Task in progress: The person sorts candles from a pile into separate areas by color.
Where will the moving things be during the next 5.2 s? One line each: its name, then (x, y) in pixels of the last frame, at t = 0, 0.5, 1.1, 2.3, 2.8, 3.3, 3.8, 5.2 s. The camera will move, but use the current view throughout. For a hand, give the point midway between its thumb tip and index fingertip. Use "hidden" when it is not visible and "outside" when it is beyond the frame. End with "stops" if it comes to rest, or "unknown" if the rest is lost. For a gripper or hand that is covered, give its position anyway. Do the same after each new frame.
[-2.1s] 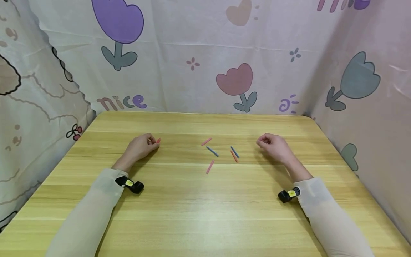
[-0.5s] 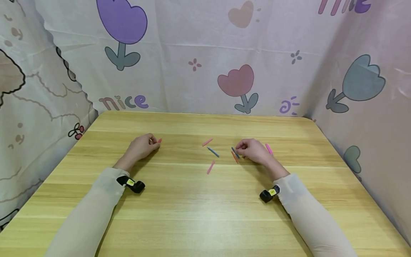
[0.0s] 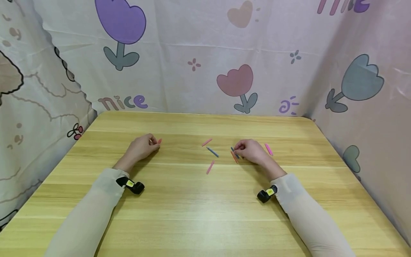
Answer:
blue candle: (235, 153) (235, 152) (238, 151) (229, 141) (224, 142) (224, 144) (224, 144) (223, 140)
right hand: (231, 152) (231, 151) (235, 153) (225, 140) (221, 140) (221, 141) (221, 141) (226, 143)

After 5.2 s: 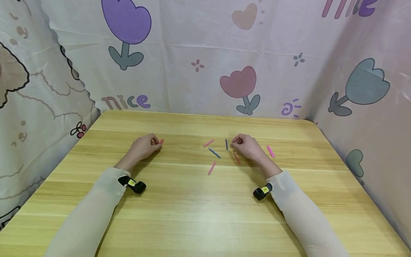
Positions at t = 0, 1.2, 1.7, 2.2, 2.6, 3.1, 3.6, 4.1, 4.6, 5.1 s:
blue candle: (215, 153) (215, 153) (215, 153) (213, 152) (214, 153) (216, 153) (219, 149) (227, 139) (231, 140) (232, 142)
left hand: (154, 146) (155, 144) (161, 145) (165, 146) (167, 147) (168, 148) (170, 148) (183, 149) (199, 151) (205, 156)
right hand: (228, 144) (217, 150) (213, 151) (210, 154) (211, 154) (214, 156) (216, 153) (225, 141) stops

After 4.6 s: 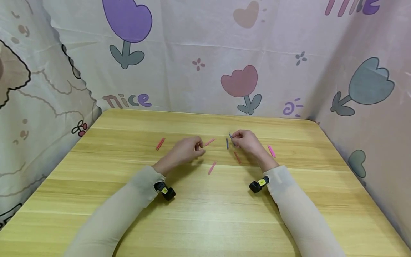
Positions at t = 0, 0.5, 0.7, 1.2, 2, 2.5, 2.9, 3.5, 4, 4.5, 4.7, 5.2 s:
left hand: (199, 151) (205, 156) (206, 158) (213, 161) (224, 158) (231, 157) (237, 160) (231, 162) (231, 164) (227, 162) (228, 163) (225, 166)

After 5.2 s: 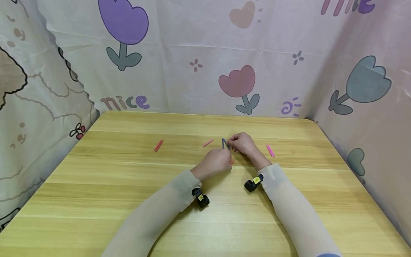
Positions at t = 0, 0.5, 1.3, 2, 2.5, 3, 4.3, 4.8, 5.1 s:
red candle: (231, 161) (231, 160) (213, 149) (199, 146) (190, 146) (184, 143) (159, 139) (157, 141) (158, 143)
left hand: (224, 167) (228, 165) (207, 155) (193, 151) (186, 149) (178, 145) (152, 140) stops
right hand: (224, 144) (224, 144) (225, 147) (221, 146) (220, 144) (220, 143) (216, 144) (214, 149) (213, 154)

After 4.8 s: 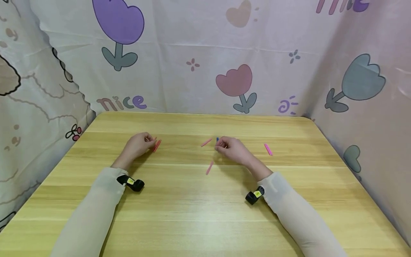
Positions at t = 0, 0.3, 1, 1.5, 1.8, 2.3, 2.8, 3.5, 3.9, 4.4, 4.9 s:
pink candle: (209, 168) (209, 168) (209, 168) (209, 169) (209, 168) (209, 169) (214, 166) (218, 161) (219, 158) (221, 156) (225, 150)
right hand: (212, 149) (211, 154) (207, 164) (206, 167) (205, 167) (204, 170) (208, 167) (215, 164) (216, 163) (217, 159) (221, 152)

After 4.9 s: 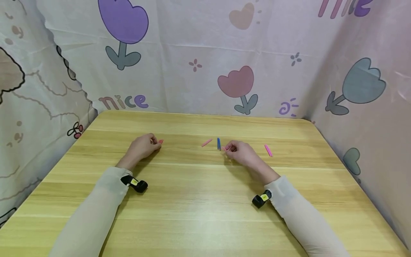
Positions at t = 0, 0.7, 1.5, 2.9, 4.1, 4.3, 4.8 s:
pink candle: (226, 150) (248, 144) (266, 141) (270, 150) hidden hidden (270, 150)
right hand: (222, 152) (243, 147) (262, 144) (270, 149) (261, 142) (252, 142) (227, 142)

